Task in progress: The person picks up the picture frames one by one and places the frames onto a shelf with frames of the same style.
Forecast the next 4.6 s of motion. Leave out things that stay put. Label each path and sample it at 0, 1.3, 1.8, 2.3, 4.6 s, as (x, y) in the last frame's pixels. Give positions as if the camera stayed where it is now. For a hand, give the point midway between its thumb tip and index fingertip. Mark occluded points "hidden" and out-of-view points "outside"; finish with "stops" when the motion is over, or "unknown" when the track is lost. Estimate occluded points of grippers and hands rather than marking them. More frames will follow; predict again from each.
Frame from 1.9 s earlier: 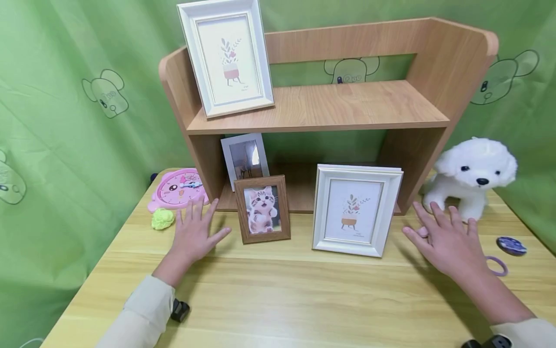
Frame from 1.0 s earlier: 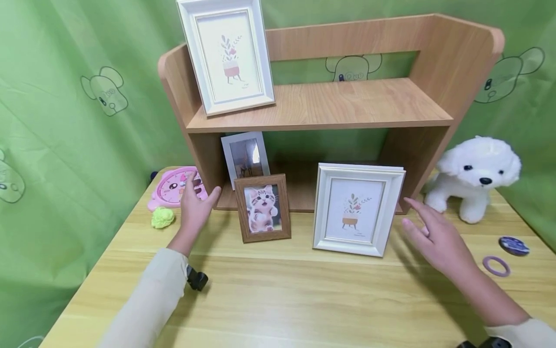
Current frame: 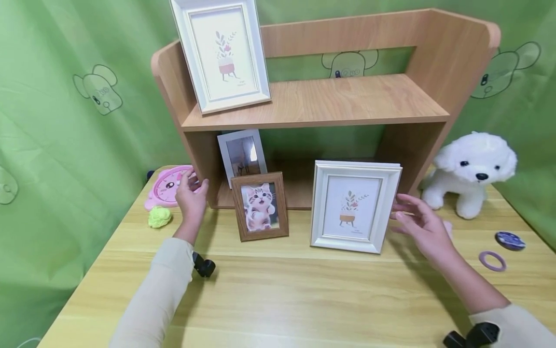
large white picture frame with plant print: (354, 207) (353, 207) (354, 207) (354, 208) (379, 182)
right hand: (408, 204) (398, 209) (397, 209) (398, 209) (439, 182)

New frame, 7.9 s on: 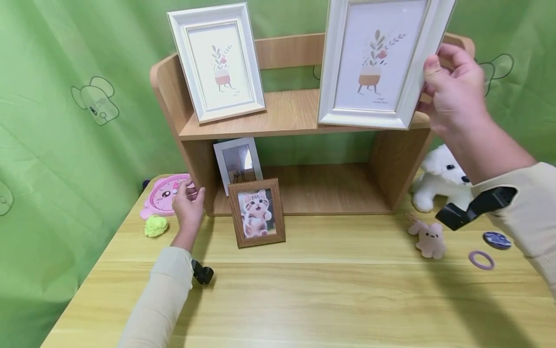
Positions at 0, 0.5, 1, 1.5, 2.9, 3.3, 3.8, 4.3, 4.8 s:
large white picture frame with plant print: (380, 54) (372, 55) (369, 56) (370, 55) (364, 52) stops
right hand: (437, 54) (428, 53) (425, 50) (425, 51) (417, 46) (417, 46) (418, 44) (432, 32) (436, 32)

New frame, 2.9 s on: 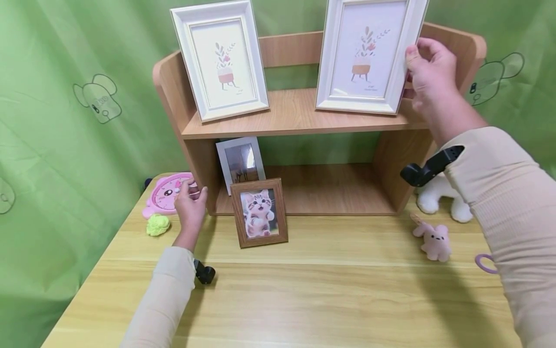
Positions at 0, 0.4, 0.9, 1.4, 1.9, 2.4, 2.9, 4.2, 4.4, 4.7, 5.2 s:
right hand: (421, 43) (421, 43) (422, 41) (436, 29) (443, 27) (374, 124) (331, 202) (299, 205) (297, 204) stops

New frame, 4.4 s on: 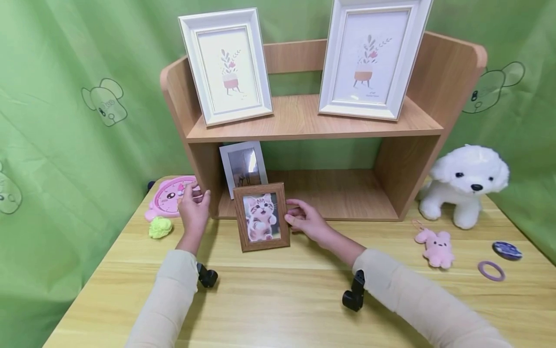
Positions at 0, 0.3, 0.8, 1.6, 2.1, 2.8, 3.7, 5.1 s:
brown wooden frame with kitten photo: (261, 217) (262, 217) (262, 217) (262, 216) (262, 216) (263, 217) (267, 212) (325, 191)
right hand: (299, 208) (298, 208) (296, 208) (296, 208) (296, 208) (297, 208) (304, 204) (360, 185)

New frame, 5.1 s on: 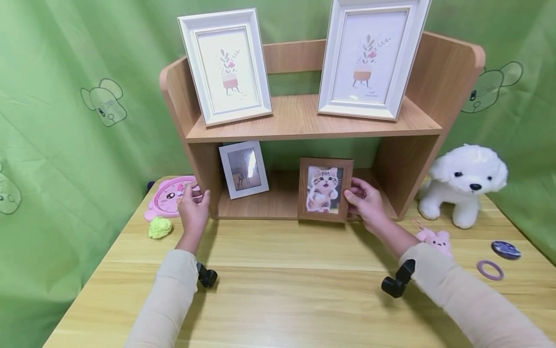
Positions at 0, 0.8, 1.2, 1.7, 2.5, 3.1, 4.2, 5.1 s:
brown wooden frame with kitten photo: (325, 190) (344, 183) (347, 181) (348, 179) (345, 177) (344, 175) stops
right hand: (359, 185) (378, 181) (378, 178) (380, 177) (377, 174) stops

